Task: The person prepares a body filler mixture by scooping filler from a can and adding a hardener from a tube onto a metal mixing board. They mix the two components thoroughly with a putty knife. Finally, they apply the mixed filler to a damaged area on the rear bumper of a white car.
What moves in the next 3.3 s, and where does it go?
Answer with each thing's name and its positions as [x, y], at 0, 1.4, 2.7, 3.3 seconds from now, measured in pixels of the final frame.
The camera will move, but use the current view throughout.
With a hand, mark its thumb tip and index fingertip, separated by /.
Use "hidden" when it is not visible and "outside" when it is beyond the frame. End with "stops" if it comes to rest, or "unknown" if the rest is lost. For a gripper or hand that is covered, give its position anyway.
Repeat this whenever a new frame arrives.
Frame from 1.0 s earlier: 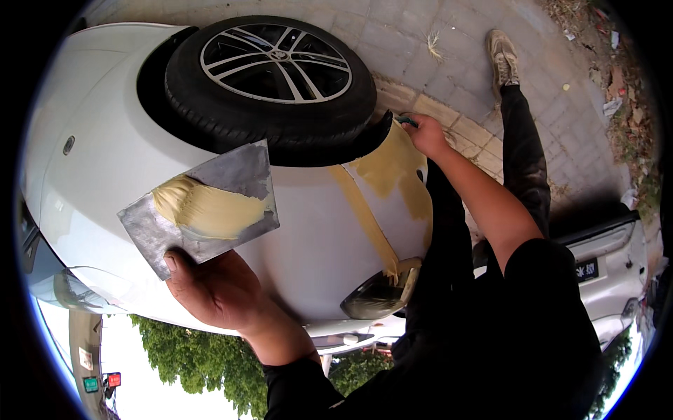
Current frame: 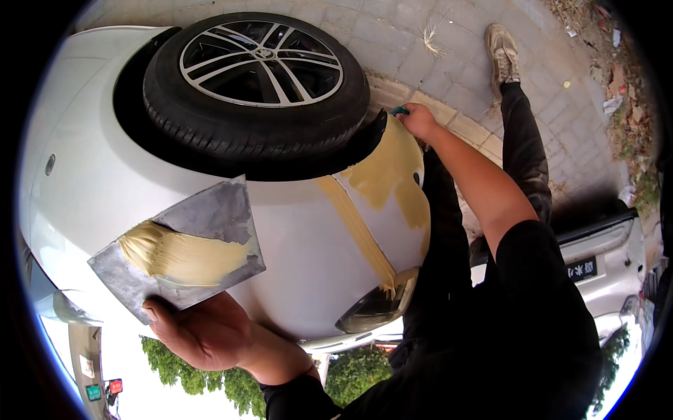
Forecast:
metal mixing board with yellow filler: [183, 250] [185, 242] [183, 238] [186, 234]
blue plastic filler spreader: [400, 111] [365, 178] [369, 168] [389, 114]
left hand: [156, 331]/[144, 293] [153, 306]/[148, 267] [154, 312]/[145, 275] [156, 311]/[147, 285]
right hand: [396, 116]/[399, 115] [364, 170]/[368, 170] [360, 153]/[364, 159] [392, 115]/[390, 109]

